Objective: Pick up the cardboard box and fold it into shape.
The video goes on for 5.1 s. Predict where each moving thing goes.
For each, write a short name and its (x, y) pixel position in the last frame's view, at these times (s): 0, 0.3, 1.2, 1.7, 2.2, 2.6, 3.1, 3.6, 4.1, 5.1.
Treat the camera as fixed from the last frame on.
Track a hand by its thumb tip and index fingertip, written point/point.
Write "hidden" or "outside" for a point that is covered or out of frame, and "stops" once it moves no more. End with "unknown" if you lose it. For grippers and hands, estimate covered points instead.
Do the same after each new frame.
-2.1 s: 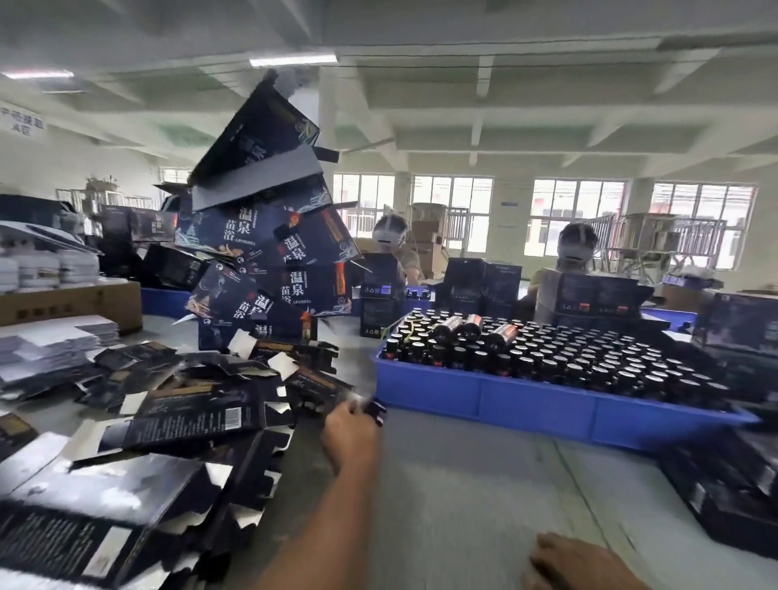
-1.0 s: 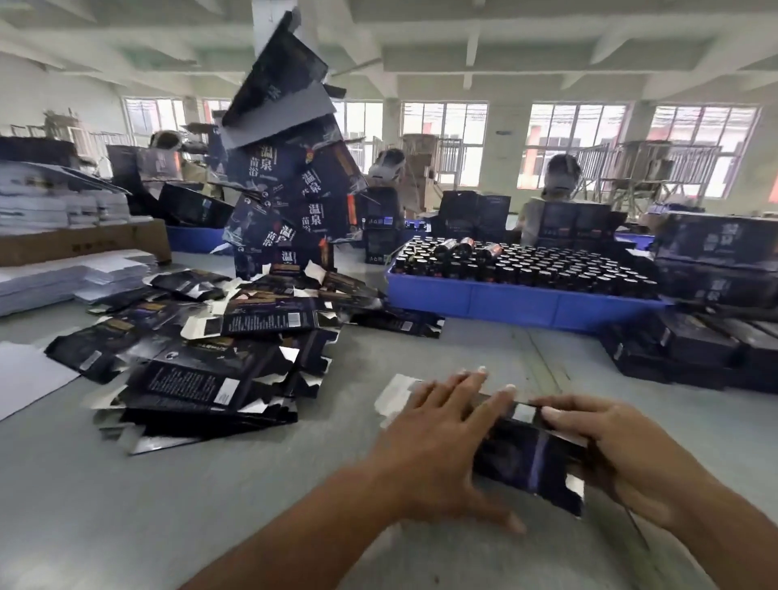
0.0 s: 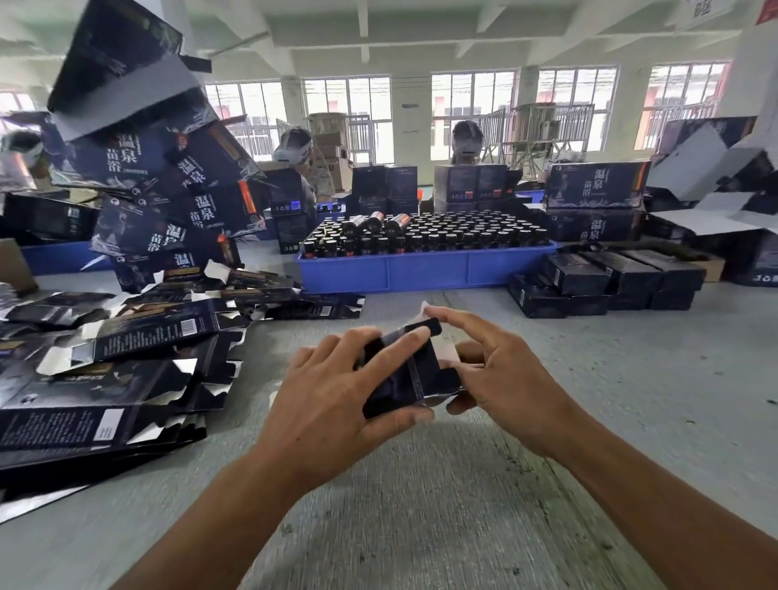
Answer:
small black cardboard box: (391, 371) (386, 372) (374, 369) (381, 368) (382, 364) (387, 365) (396, 369) (385, 355) (401, 364) (398, 393)
left hand: (429, 407)/(414, 321) (417, 411)/(409, 345) (407, 410)/(397, 333) (414, 407)/(382, 315) (408, 403)/(392, 319) (420, 405)/(388, 320) (432, 411)/(397, 325) (382, 399)/(383, 309) (383, 394)/(391, 316) (391, 352)/(387, 320)
right hand: (435, 361)/(420, 301) (429, 357)/(434, 286) (409, 375)/(418, 324) (410, 372)/(414, 343) (417, 367)/(405, 331) (411, 357)/(409, 338) (415, 358)/(416, 351) (434, 362)/(433, 317) (434, 382)/(433, 347) (434, 334)/(408, 309)

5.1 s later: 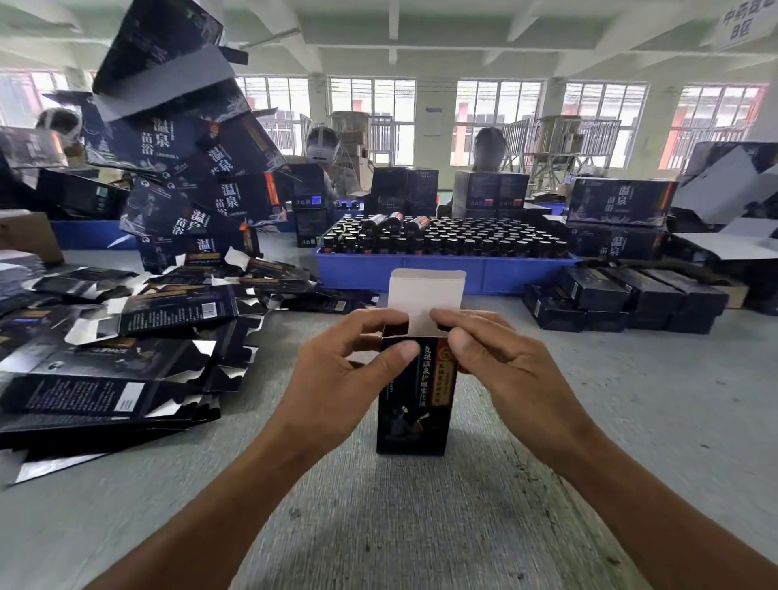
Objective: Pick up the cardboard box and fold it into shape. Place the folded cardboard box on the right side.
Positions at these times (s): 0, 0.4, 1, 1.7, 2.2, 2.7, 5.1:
small black cardboard box: (416, 389) (424, 391) (428, 390) (411, 361) (471, 319) (552, 291) (554, 290)
left hand: (411, 349)/(410, 317) (401, 338)/(411, 317) (404, 333)/(400, 293) (393, 352)/(377, 301) (402, 372)/(395, 349) (412, 387)/(410, 378) (448, 401)/(416, 361)
right hand: (455, 334)/(431, 308) (456, 334)/(463, 311) (463, 336)/(453, 315) (406, 403)/(431, 320) (471, 346)/(482, 321) (545, 279)/(556, 281) (506, 328)/(503, 349)

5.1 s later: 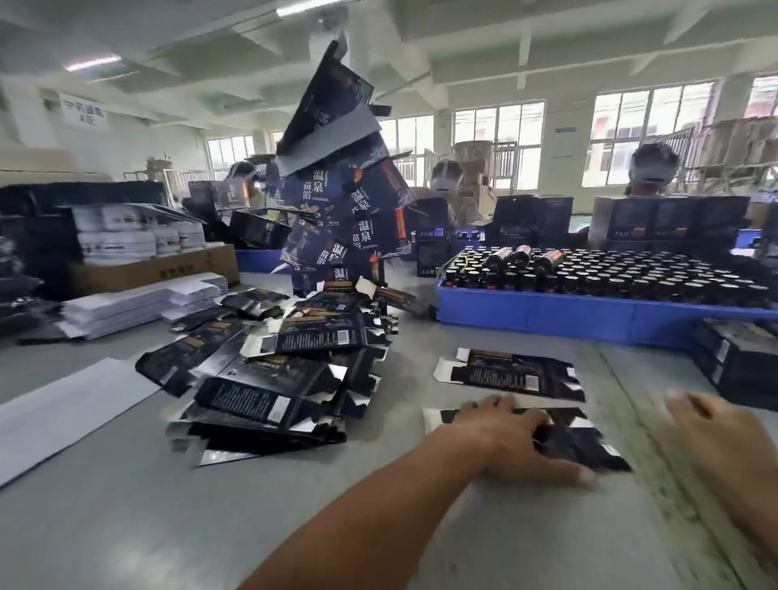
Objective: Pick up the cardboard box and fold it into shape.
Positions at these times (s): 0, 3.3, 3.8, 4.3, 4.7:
small black cardboard box: (535, 438) (556, 467) (526, 446) (535, 443) (515, 438)
left hand: (588, 477)/(543, 417) (594, 543)/(582, 405) (532, 511)/(519, 389) (541, 497)/(537, 374) (527, 492)/(560, 413)
right hand: (671, 397)/(666, 422) (653, 402)/(635, 423) unknown

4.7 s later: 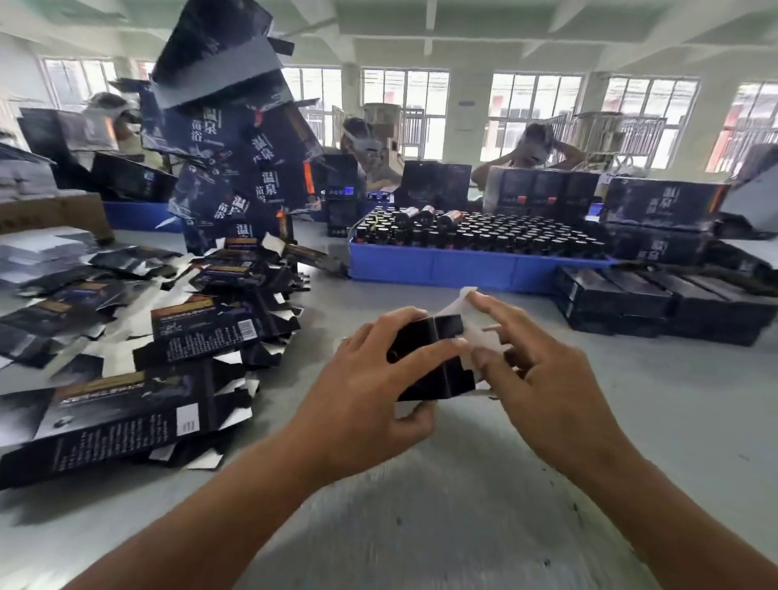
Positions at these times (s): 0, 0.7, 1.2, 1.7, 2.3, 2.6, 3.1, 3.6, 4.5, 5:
small black cardboard box: (419, 359) (420, 357) (411, 346) (419, 354) (427, 362) (431, 363) (407, 353) (426, 370) (434, 390) (436, 392)
left hand: (429, 402)/(455, 335) (438, 407)/(446, 327) (429, 387)/(429, 319) (442, 399)/(439, 329) (457, 414)/(431, 300) (463, 418)/(436, 303) (445, 417)/(467, 324) (412, 334)/(391, 267) (412, 333)/(423, 322) (419, 337)/(411, 286)
right hand: (473, 343)/(466, 283) (477, 348)/(454, 321) (451, 408)/(444, 310) (451, 366)/(480, 320) (458, 352)/(456, 341) (463, 352)/(460, 340) (446, 361)/(469, 304) (428, 404)/(438, 351) (474, 344)/(477, 326) (482, 334)/(474, 315)

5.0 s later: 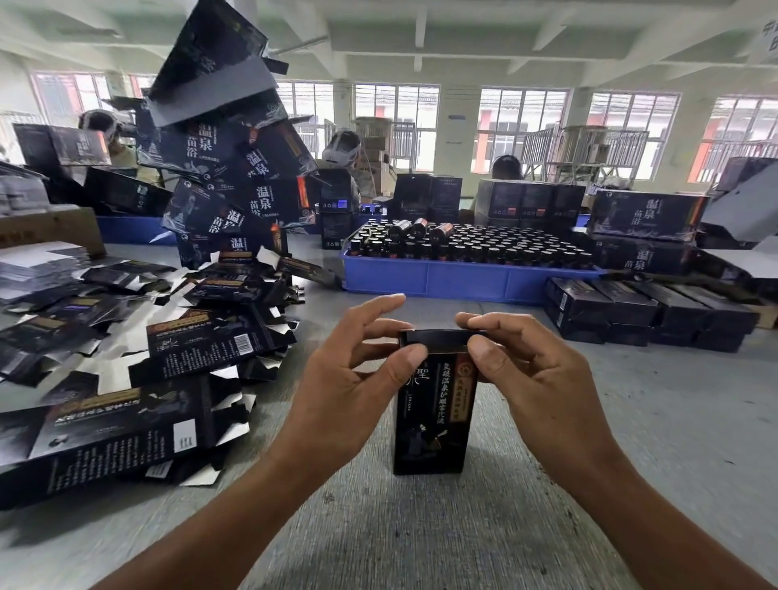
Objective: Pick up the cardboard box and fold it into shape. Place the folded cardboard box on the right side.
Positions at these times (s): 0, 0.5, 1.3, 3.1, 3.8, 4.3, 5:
small black cardboard box: (433, 404) (425, 404) (421, 368) (537, 315) stops
small black cardboard box: (112, 435) (112, 435) (112, 435) (112, 435) hidden hidden (225, 344)
pile of flat black cartons: (192, 347) (192, 347) (192, 347) (192, 347) hidden hidden (216, 299)
left hand: (415, 350)/(407, 301) (406, 353)/(421, 339) (420, 389)/(404, 337) unknown
right hand: (476, 346)/(468, 328) (468, 352)/(457, 345) (405, 424)/(428, 364) unknown

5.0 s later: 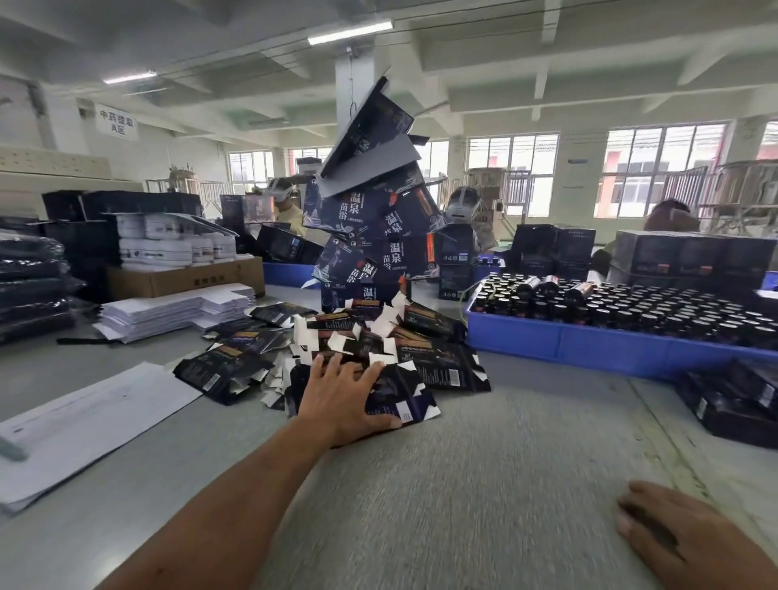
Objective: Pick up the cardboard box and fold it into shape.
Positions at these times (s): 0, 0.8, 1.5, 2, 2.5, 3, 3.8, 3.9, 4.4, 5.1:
small black cardboard box: (362, 393) (365, 398) (522, 482) (573, 473) (567, 504) (566, 487) (593, 484) (588, 482) (584, 485) (581, 488)
pile of flat black cartons: (365, 353) (387, 379) stops
left hand: (399, 419)/(378, 358) (379, 377)/(366, 333) (574, 455)/(553, 403) (583, 480)/(566, 475) outside/(594, 430) (624, 583)/(579, 414) (621, 544)/(635, 462) (610, 543)/(629, 461) (594, 538)/(614, 454) (577, 538)/(614, 472)
right hand: (620, 546)/(615, 518) (616, 511)/(610, 489) (648, 453)/(615, 477) (672, 452)/(641, 473) (629, 492)/(626, 435) (662, 498)/(655, 485) (658, 495)/(657, 440) (659, 494)/(669, 438) (655, 501)/(629, 450) (627, 524)/(628, 466)

